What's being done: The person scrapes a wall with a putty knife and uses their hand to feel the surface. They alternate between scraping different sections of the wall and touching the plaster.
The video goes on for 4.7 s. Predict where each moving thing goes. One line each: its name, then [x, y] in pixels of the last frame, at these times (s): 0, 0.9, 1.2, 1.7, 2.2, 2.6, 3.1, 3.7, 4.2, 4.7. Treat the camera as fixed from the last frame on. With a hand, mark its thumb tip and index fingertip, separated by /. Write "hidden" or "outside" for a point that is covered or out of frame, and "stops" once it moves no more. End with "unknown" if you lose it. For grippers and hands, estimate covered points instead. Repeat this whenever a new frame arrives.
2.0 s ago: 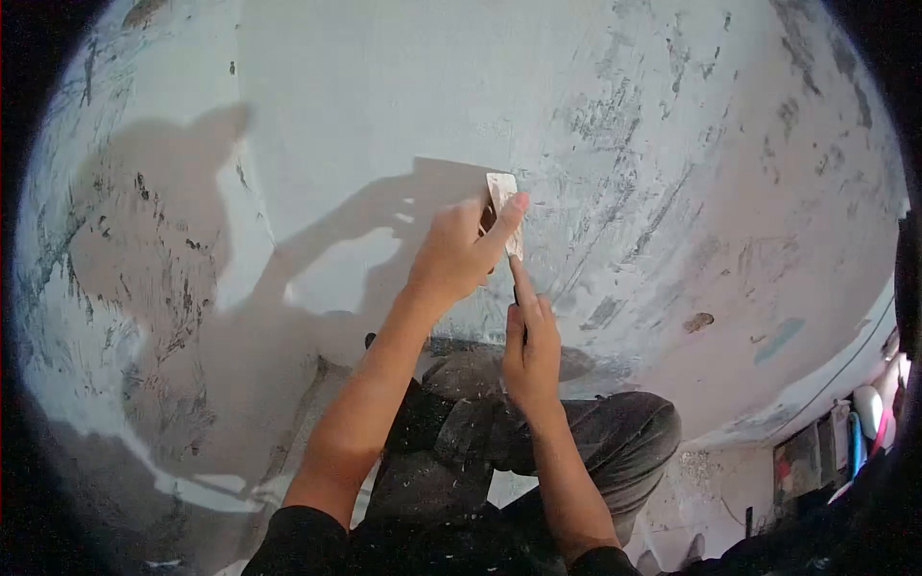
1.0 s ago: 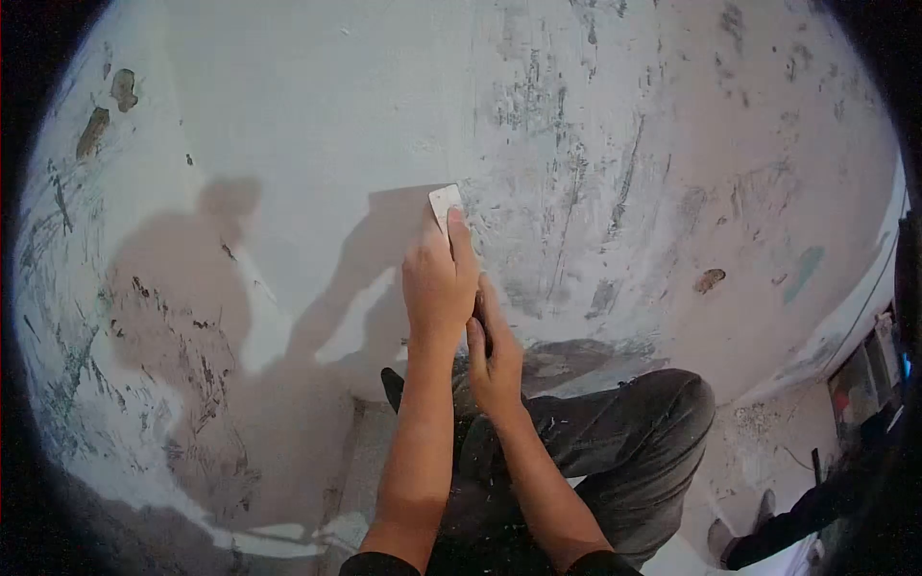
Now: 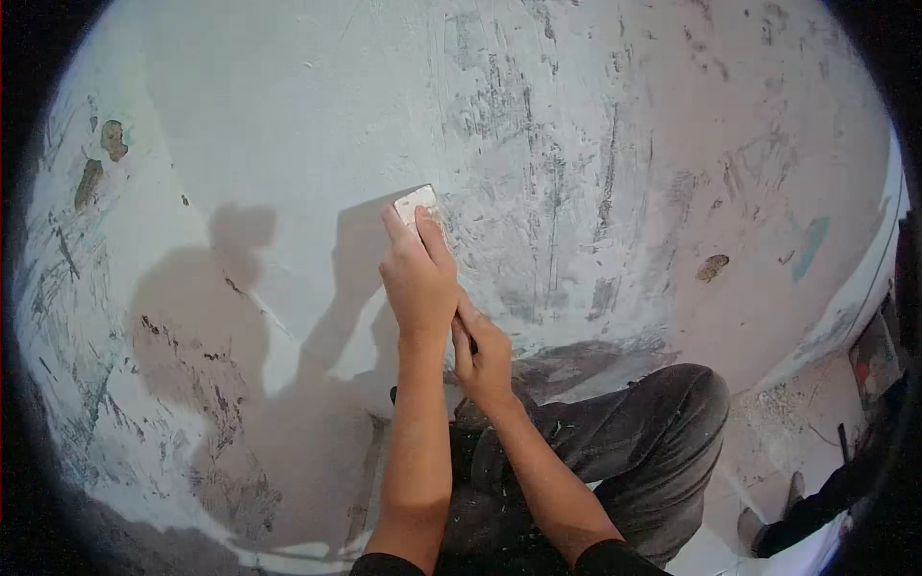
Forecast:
metal putty knife with black handle: [438, 262] [424, 225] [415, 180] [407, 150] outside [435, 94] [412, 120] [416, 121] [397, 97] [395, 50]
left hand: [422, 210]/[409, 211] [415, 165]/[398, 166] [406, 100]/[382, 103] [401, 73]/[372, 64] unknown
right hand: [455, 322]/[455, 288] [434, 288]/[436, 250] [425, 244]/[426, 203] [411, 221]/[416, 176] outside [465, 189]/[463, 97] [418, 209]/[429, 127] [419, 204]/[429, 133] [389, 175]/[400, 119] [387, 123]/[405, 59]

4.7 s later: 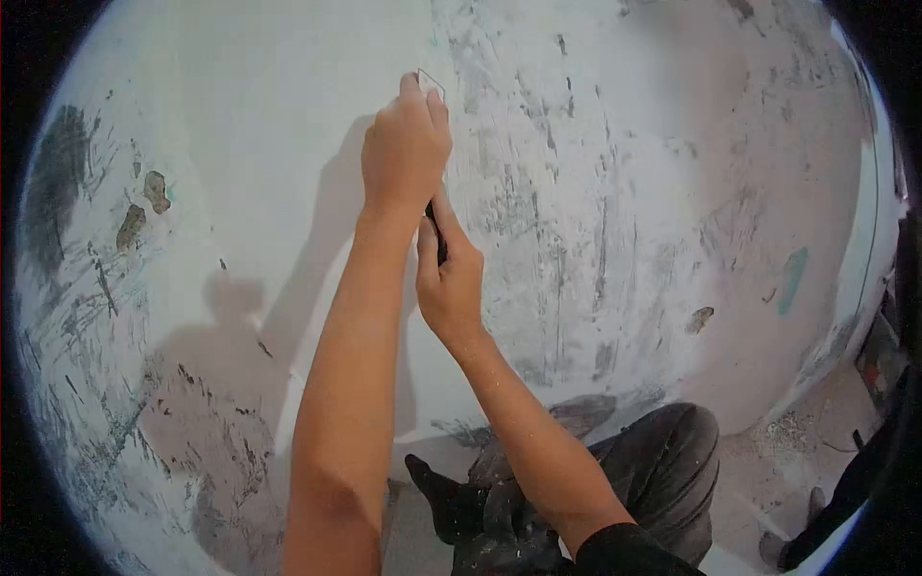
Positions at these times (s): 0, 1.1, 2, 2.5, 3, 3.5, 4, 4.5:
metal putty knife with black handle: [435, 166] [562, 398] [548, 354] [521, 331] [519, 333] [511, 339] [514, 329] [517, 327]
left hand: [436, 93]/[419, 93] [470, 379]/[490, 383] [482, 358]/[500, 355] [471, 297]/[499, 301] [470, 296]/[494, 296] [475, 403]/[491, 410] [506, 423]/[510, 426] [500, 421]/[505, 424]
right hand: [431, 226]/[444, 175] [585, 436]/[592, 376] [557, 388]/[565, 338] [530, 365]/[537, 315] [530, 370]/[535, 320] [516, 368]/[527, 318] [524, 359]/[529, 307] [530, 357]/[528, 305]

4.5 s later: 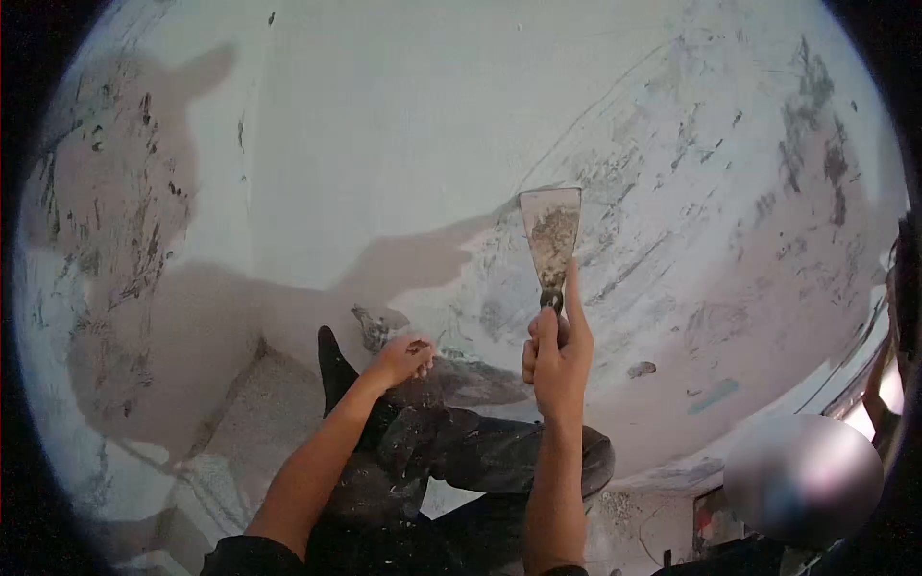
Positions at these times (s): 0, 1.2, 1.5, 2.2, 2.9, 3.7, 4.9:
metal putty knife with black handle: [552, 276] [545, 272] [551, 281] [551, 279] [558, 271] [552, 273] [546, 301]
right hand: [549, 311]/[571, 265] [544, 304]/[570, 263] [545, 310]/[571, 270] [545, 294]/[574, 250] [549, 304]/[580, 263] [548, 303]/[574, 261] [535, 330]/[572, 292]

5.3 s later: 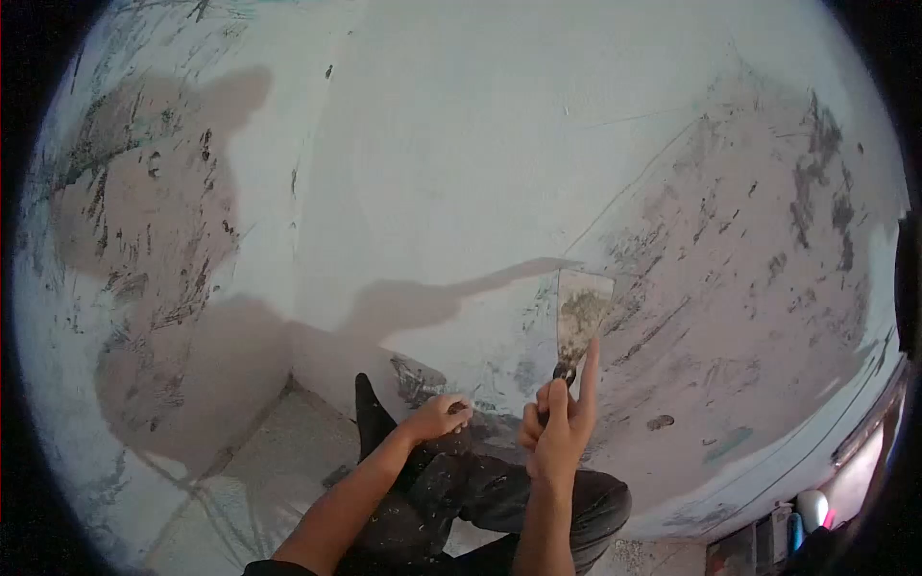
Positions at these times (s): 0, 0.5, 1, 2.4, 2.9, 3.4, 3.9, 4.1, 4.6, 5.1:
metal putty knife with black handle: [571, 354] [574, 349] [577, 346] [579, 345] [586, 329] [583, 371] [597, 369] [585, 309] [581, 336] [572, 347]
right hand: [559, 379]/[593, 345] [563, 369]/[596, 338] [571, 373]/[600, 338] [571, 372]/[600, 335] [579, 354]/[608, 319] [573, 390]/[604, 354] [590, 393]/[618, 358] [580, 338]/[605, 300] [572, 361]/[602, 326] [565, 368]/[595, 333]

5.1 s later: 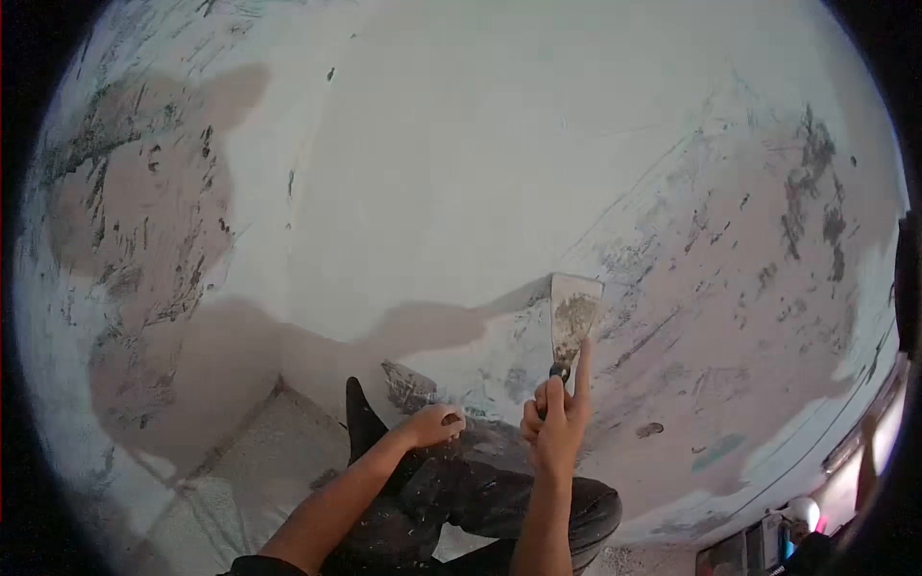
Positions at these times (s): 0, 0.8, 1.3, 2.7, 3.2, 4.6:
metal putty knife with black handle: [563, 354] [581, 356] [586, 340] [595, 332] [509, 450] [645, 337]
left hand: [465, 424]/[460, 427] [463, 424]/[459, 427] [465, 423]/[460, 425] [463, 424]/[457, 427] [466, 409]/[471, 414] [452, 390]/[459, 404]
right hand: [557, 374]/[587, 341] [572, 383]/[601, 346] [580, 364]/[607, 328] [588, 362]/[609, 316] [526, 476]/[523, 444] [741, 351]/[700, 376]

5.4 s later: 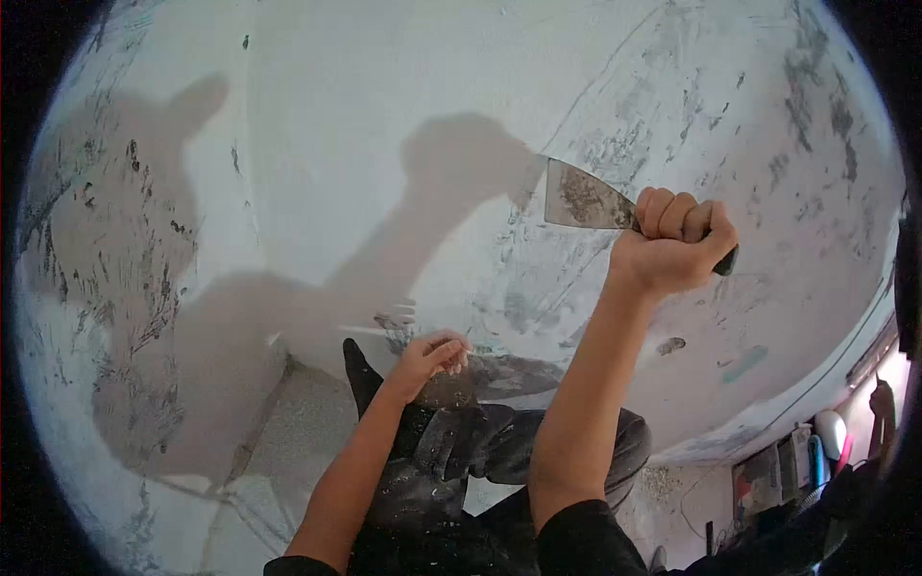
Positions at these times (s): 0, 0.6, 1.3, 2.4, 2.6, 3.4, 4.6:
metal putty knife with black handle: [628, 216] [643, 216] [627, 210] [651, 212] [642, 209] [630, 210] [652, 195]
right hand: [725, 211]/[696, 251] [744, 218]/[706, 251] [714, 199]/[692, 244] [743, 209]/[711, 251] [739, 198]/[712, 243] [716, 196]/[693, 245] [733, 181]/[709, 226]

